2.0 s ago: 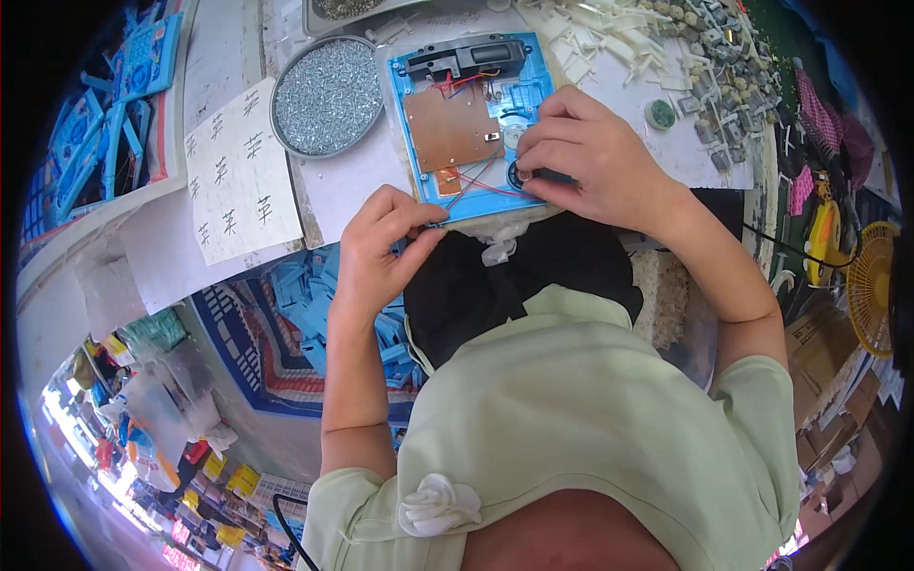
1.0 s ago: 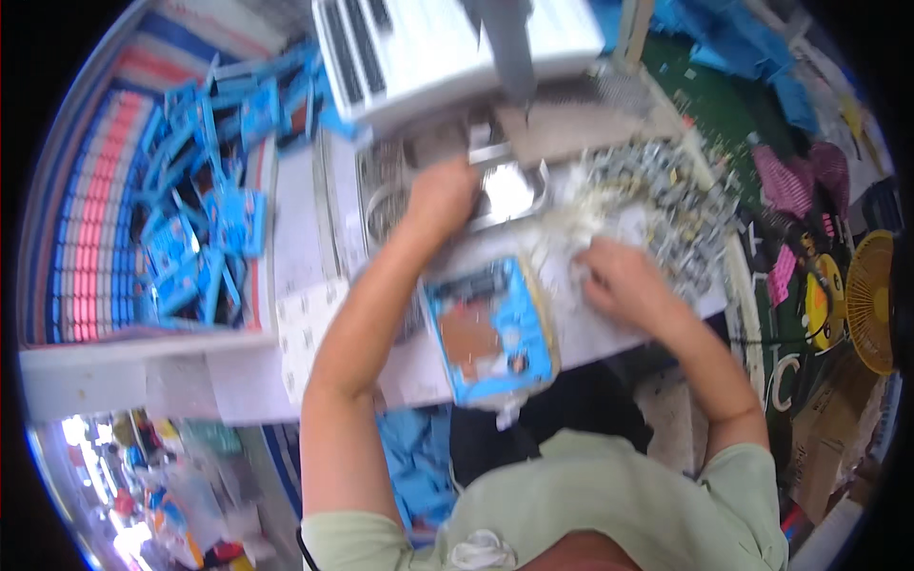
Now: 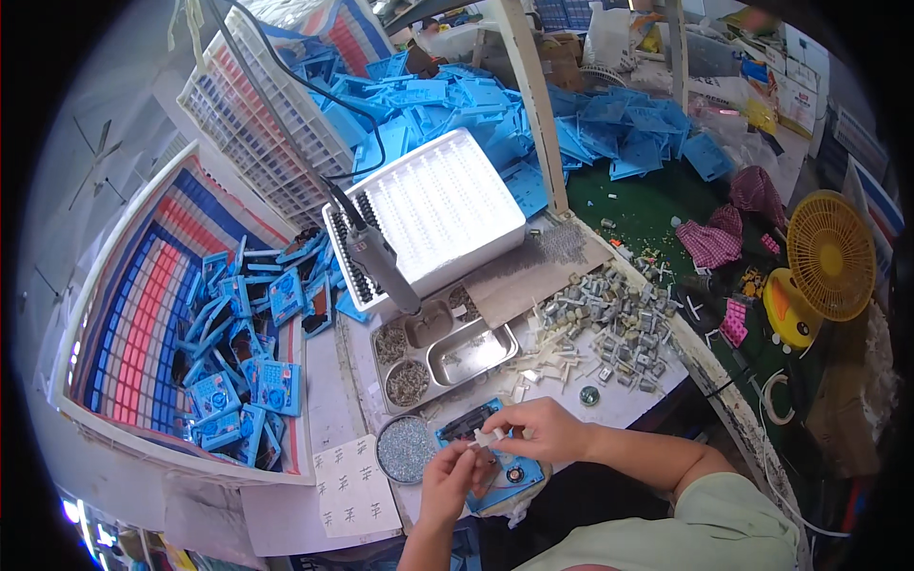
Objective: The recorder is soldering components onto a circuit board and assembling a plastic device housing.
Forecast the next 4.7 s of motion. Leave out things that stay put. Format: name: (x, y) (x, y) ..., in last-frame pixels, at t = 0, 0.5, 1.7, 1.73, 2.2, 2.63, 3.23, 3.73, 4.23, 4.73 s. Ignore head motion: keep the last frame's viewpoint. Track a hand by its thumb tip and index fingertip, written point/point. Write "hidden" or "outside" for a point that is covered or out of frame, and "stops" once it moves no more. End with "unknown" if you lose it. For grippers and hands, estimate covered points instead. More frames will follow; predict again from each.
white plastic latch piece: (487, 437) (496, 491) (564, 428) (561, 428) (514, 446) stops
small metal solenoid: hidden hidden hidden hidden hidden hidden (614, 323) (548, 386) (599, 411) (630, 408)
left hand: (470, 452)/(480, 447) (480, 500)/(491, 499) (517, 452)/(511, 447) (517, 452)/(511, 447) (482, 449)/(480, 448) (485, 449)/(483, 448) (481, 453)/(478, 454) (514, 437)/(501, 424) (568, 347)/(558, 353) (560, 263)/(549, 263)
right hand: (498, 444)/(489, 428) (513, 498)/(501, 488) (575, 433)/(566, 423) (572, 432)/(565, 421) (540, 445)/(524, 435) (532, 452)/(522, 440) (603, 328)/(601, 316) (539, 399)/(540, 383) (609, 421)/(590, 396) (638, 420)/(620, 393)

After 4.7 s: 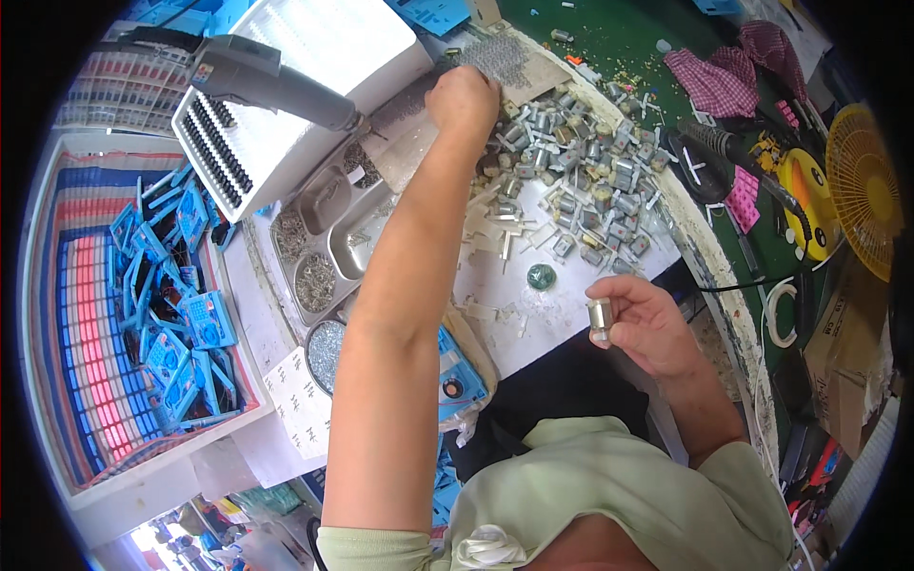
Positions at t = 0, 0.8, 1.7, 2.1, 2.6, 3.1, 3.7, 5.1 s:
small metal solenoid: (600, 317) (550, 260) (468, 379) (458, 395) (467, 412) (477, 400) (473, 379) hidden
left hand: (494, 85)/(479, 86) (465, 361)/(462, 344) (470, 401)/(446, 383) (454, 405)/(435, 407) (455, 413)/(438, 411) (461, 402)/(448, 401) (451, 399)/(436, 396) (403, 349)/(392, 343)
right hand: (610, 338)/(586, 290) (562, 267)/(538, 251) (476, 395)/(451, 363) (459, 407)/(441, 380) (477, 422)/(455, 411) (486, 405)/(465, 397) (493, 377)/(468, 374) (419, 336)/(406, 329)

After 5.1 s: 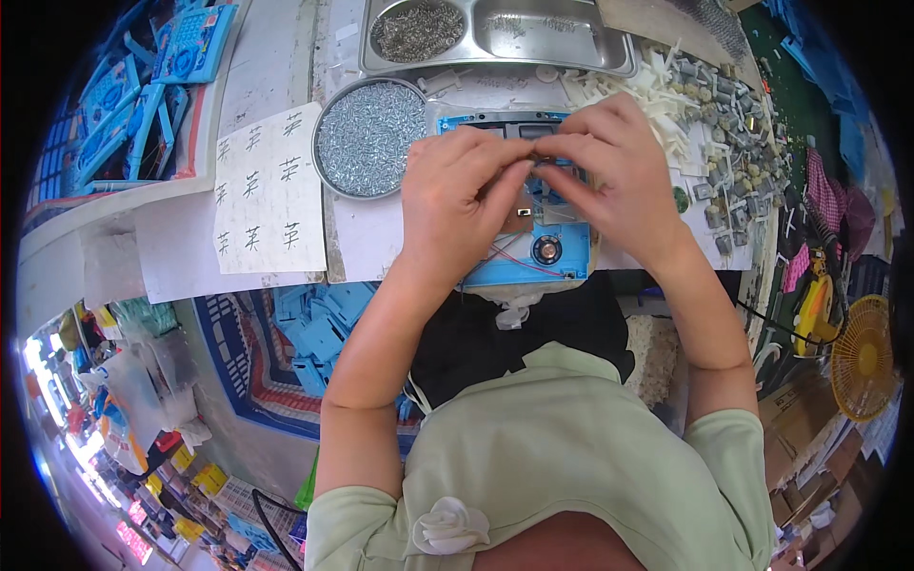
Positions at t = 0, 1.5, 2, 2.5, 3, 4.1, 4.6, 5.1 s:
black soldering iron: hidden hidden (830, 251) (779, 245) (673, 239) (668, 237) (670, 236) (681, 234)
left hand: (522, 170)/(522, 155) (533, 175)/(538, 167) (532, 176)/(537, 172) (542, 183)/(544, 172) (545, 180)/(547, 169) (546, 176)/(551, 167) (546, 177)/(551, 166) (539, 180)/(547, 166)
right hand: (553, 170)/(553, 151) (571, 181)/(579, 175) (824, 262)/(825, 258) (827, 362)/(827, 351) (671, 252)/(670, 227) (656, 246)/(662, 224) (662, 245)/(667, 220) (675, 244)/(682, 218)

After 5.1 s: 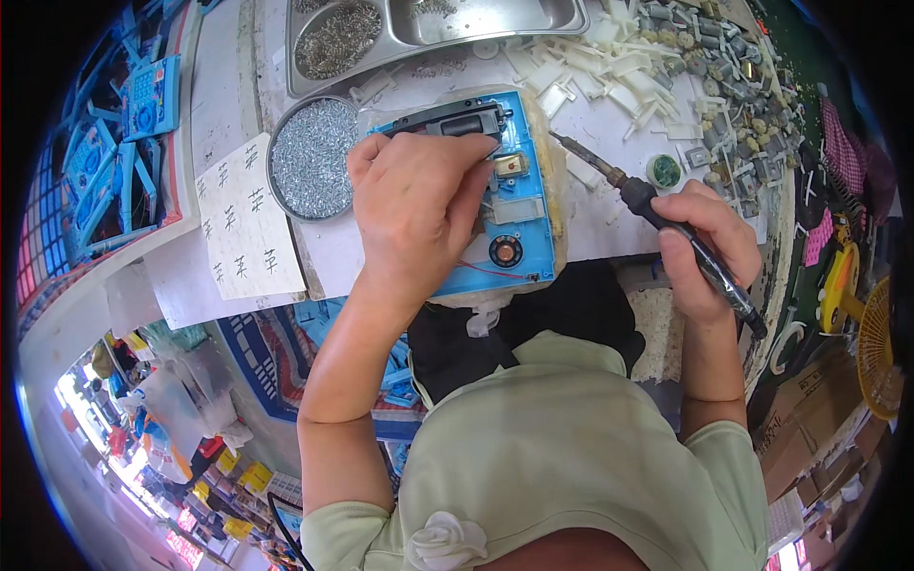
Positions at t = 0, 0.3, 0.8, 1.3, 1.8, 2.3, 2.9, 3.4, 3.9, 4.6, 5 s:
black soldering iron: (661, 220) (656, 229) (641, 247) (635, 249) (648, 254) (654, 253) (673, 238) (671, 181) (495, 102) (494, 107) (515, 122)
left hand: (486, 175)/(487, 160) (495, 183)/(504, 175) (497, 181)/(499, 177) (503, 180)/(501, 177) (498, 181)/(501, 175) (503, 184)/(503, 178) (424, 188)/(391, 159) (445, 171)/(445, 161) (462, 165)/(463, 153) (455, 164)/(455, 156) (453, 170)/(445, 170)
right hand: (656, 232)/(662, 200) (652, 246)/(656, 217) (633, 259)/(637, 231) (623, 262)/(629, 233) (637, 268)/(643, 242) (644, 267)/(651, 240) (667, 252)/(676, 225) (657, 220)/(666, 165) (478, 162)/(458, 78) (476, 158)/(463, 90) (489, 164)/(483, 99)

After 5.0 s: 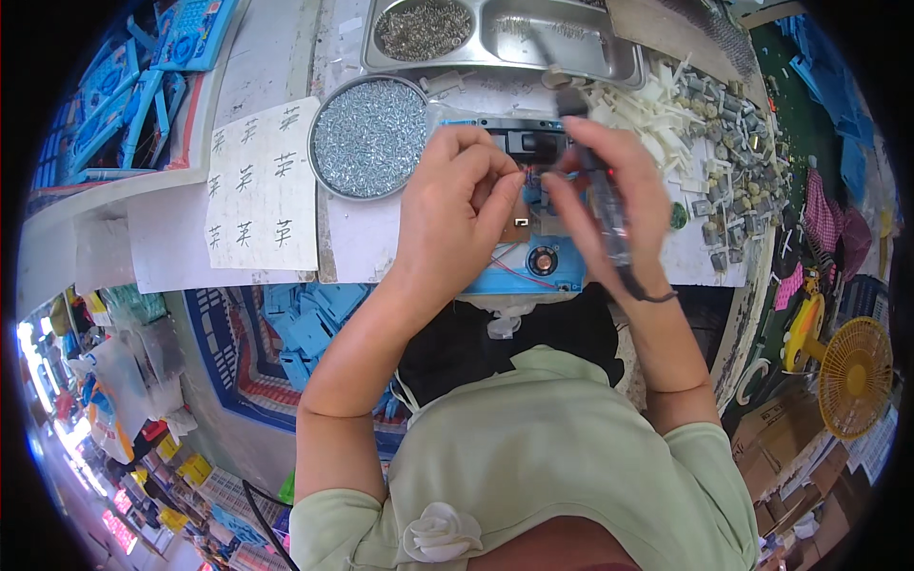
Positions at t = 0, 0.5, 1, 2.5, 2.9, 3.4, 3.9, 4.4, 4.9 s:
black soldering iron: (587, 150) (631, 246) (619, 242) (621, 234) (623, 230) (623, 233) (632, 239) (681, 261) (698, 254)
left hand: (510, 179)/(502, 177) (507, 171)/(497, 169) (507, 171)/(498, 168) (507, 168)/(498, 165) (508, 170)/(497, 166) (505, 167)/(499, 164) (506, 171)/(498, 166) (507, 174)/(510, 130) (495, 192)/(529, 130)
right hand: (550, 180)/(570, 124) (616, 253)/(630, 225) (600, 249)/(613, 223) (604, 238)/(608, 215) (604, 236)/(610, 211) (604, 237)/(609, 214) (616, 245)/(623, 221) (666, 265)/(684, 242) (683, 262)/(702, 237)

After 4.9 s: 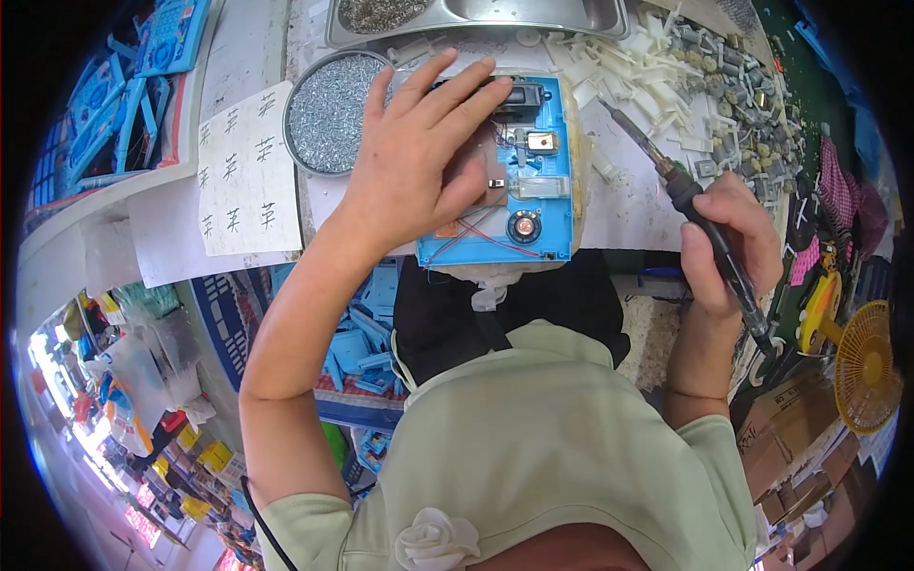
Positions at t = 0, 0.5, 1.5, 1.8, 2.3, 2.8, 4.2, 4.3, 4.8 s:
black soldering iron: (698, 216) (691, 219) (762, 283) (697, 201) (595, 161) (655, 254) (679, 256) (680, 256) (671, 256)
left hand: (471, 155)/(502, 88) (474, 123)/(498, 72) (517, 183)/(537, 170) (515, 178)/(519, 163) (523, 182)/(524, 169) (502, 207)/(511, 198) (502, 209)/(514, 199) stops
right hand: (682, 225)/(702, 196) (679, 228)/(701, 201) (764, 294)/(780, 273) (669, 231)/(694, 186) (574, 182)/(580, 132) (648, 263)/(648, 237) (673, 268)/(675, 237) (674, 269)/(675, 236) (663, 269)/(665, 237)

